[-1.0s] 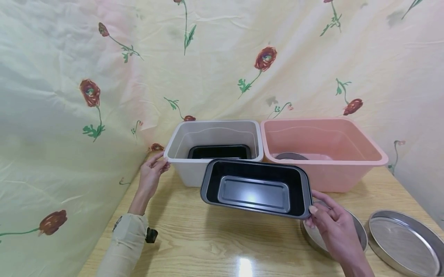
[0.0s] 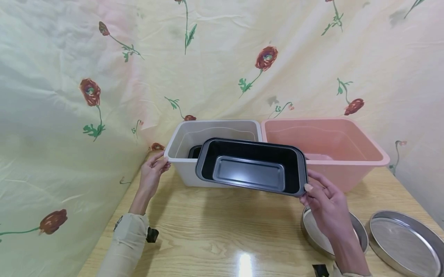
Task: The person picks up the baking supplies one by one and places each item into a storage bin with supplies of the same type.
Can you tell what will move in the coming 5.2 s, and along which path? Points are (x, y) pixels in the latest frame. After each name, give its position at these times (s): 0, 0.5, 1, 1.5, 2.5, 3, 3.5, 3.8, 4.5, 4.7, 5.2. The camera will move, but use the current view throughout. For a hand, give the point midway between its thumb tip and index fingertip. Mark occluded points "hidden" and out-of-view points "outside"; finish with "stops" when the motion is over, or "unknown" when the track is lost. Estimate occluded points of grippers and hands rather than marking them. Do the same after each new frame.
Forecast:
black rectangular loaf pan: (250, 168) (244, 153) (240, 146) (238, 140) (228, 137) (223, 137) (218, 140) (218, 153) stops
right hand: (311, 178) (303, 162) (296, 152) (290, 147) (274, 138) (268, 138) (258, 138) (253, 138) (263, 139) (267, 142) (274, 149)

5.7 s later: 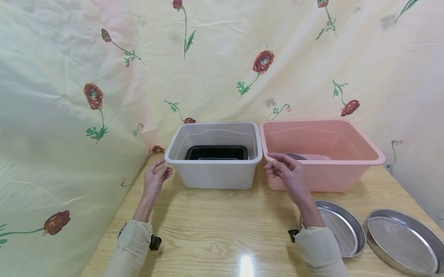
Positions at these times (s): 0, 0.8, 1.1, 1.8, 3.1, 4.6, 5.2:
left hand: (174, 161) (214, 183) (232, 189) (267, 198) (297, 212) (307, 221) (308, 221)
right hand: (277, 157) (295, 169) (304, 172) (331, 180) (373, 180) (397, 166) (392, 160)

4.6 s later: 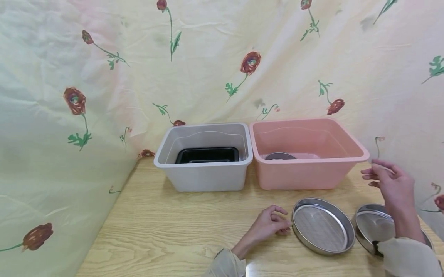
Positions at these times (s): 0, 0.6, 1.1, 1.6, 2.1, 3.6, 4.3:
left hand: (297, 219) (298, 219) (300, 219) (303, 218) (305, 218) (305, 219) (307, 215)
right hand: (380, 162) (375, 157) (372, 154) stops

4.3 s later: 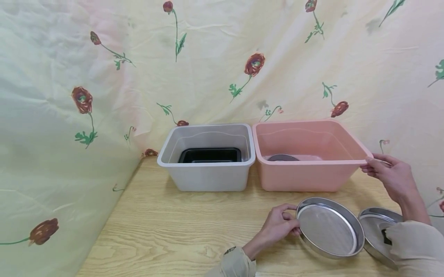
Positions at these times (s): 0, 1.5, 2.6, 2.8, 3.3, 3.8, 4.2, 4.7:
round steel mesh sieve: (330, 228) (328, 216) (330, 210) (331, 209) (334, 208) (334, 206) (335, 204) (339, 201)
left hand: (309, 217) (306, 204) (306, 198) (307, 198) (309, 197) (309, 195) (309, 192) (311, 190)

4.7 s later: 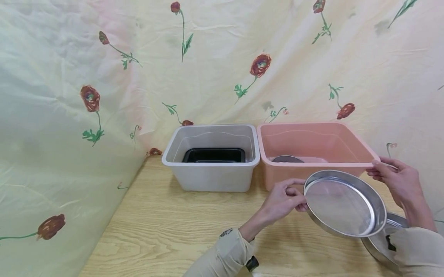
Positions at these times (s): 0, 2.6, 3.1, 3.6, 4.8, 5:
round steel mesh sieve: (345, 204) (336, 180) (334, 176) (331, 171) (326, 160) (325, 159)
left hand: (317, 192) (311, 173) (310, 169) (309, 165) (305, 157) (304, 156)

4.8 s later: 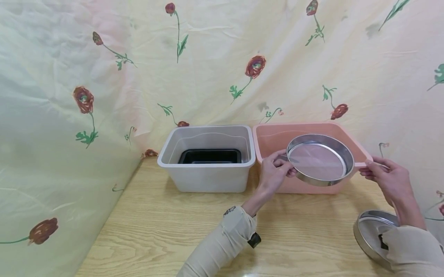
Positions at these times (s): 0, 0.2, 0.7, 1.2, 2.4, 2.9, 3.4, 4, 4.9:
round steel mesh sieve: (320, 160) (319, 158) (316, 155) (314, 152) (309, 148) (307, 145) (288, 159) stops
left hand: (300, 157) (299, 156) (298, 154) (296, 151) (294, 148) (293, 144) (293, 143) (296, 146) (309, 161)

